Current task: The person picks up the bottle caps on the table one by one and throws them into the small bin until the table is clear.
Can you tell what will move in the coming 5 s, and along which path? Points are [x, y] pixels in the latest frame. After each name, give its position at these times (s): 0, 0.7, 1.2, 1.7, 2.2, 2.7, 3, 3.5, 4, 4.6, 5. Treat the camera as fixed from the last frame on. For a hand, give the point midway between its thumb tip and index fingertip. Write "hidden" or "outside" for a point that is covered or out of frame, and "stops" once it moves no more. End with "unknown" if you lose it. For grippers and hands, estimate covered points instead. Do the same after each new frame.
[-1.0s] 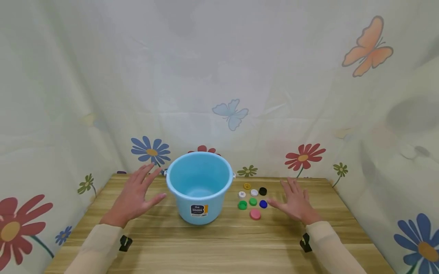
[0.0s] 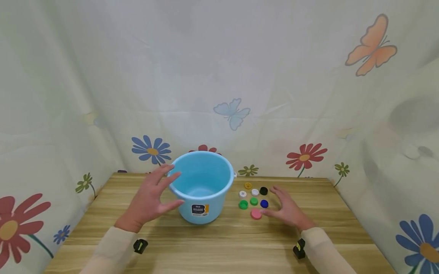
left hand: [179, 187] [184, 192] [183, 194] stops

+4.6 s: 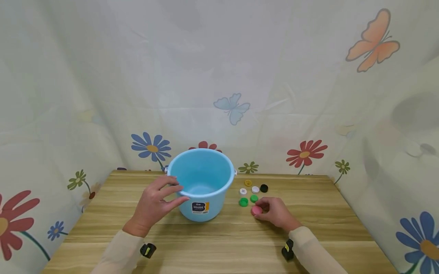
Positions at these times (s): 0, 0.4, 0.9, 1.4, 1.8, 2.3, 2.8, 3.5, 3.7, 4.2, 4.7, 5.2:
pink bottle cap: [257, 210] [258, 203] [257, 194] [256, 188] [255, 184] [249, 177] [243, 171] [238, 170] [236, 168] [233, 166] [230, 164] [225, 164]
right hand: [249, 208] [251, 199] [250, 191] [249, 186] [248, 183] [243, 176] [238, 170] [233, 168] [231, 168] [228, 165] [225, 163] [221, 163]

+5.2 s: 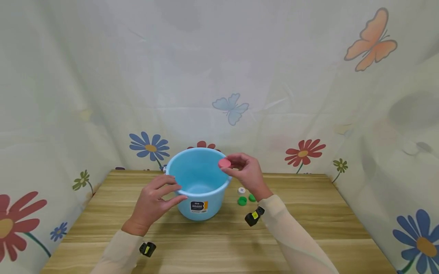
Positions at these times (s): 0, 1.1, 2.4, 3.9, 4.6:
right hand: [220, 162] [216, 162] [218, 160] [233, 163] [242, 167]

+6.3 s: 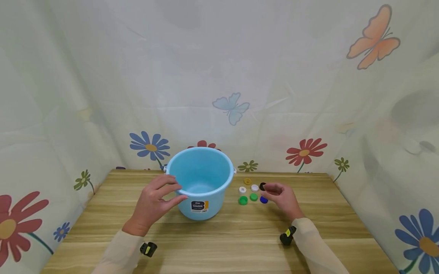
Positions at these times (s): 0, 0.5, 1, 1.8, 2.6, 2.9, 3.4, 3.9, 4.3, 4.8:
blue bottle cap: [263, 199] [263, 199] [263, 199] [264, 198] [264, 199] [264, 199] [264, 198] [265, 195] [261, 191] [257, 185]
right hand: [259, 188] [258, 191] [258, 194] [258, 195] [258, 197] [258, 197] [258, 196] [258, 192] [254, 189] [250, 183]

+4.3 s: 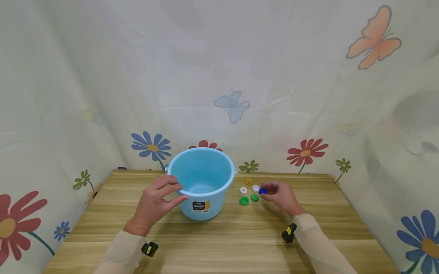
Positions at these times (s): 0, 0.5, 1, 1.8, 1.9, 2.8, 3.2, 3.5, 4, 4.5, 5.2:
blue bottle cap: [263, 191] [258, 185] [252, 180] [244, 171] [243, 170] [229, 166] [226, 165] [224, 164] [222, 163] [220, 164] hidden
right hand: [255, 189] [252, 183] [244, 179] [237, 170] [236, 169] [222, 164] [220, 164] [218, 163] [216, 162] [214, 164] [219, 161]

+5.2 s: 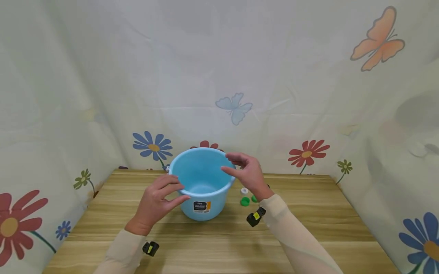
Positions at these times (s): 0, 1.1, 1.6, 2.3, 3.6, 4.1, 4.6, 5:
right hand: [221, 161] [231, 163] [237, 168] [245, 173] [259, 179] [260, 181] stops

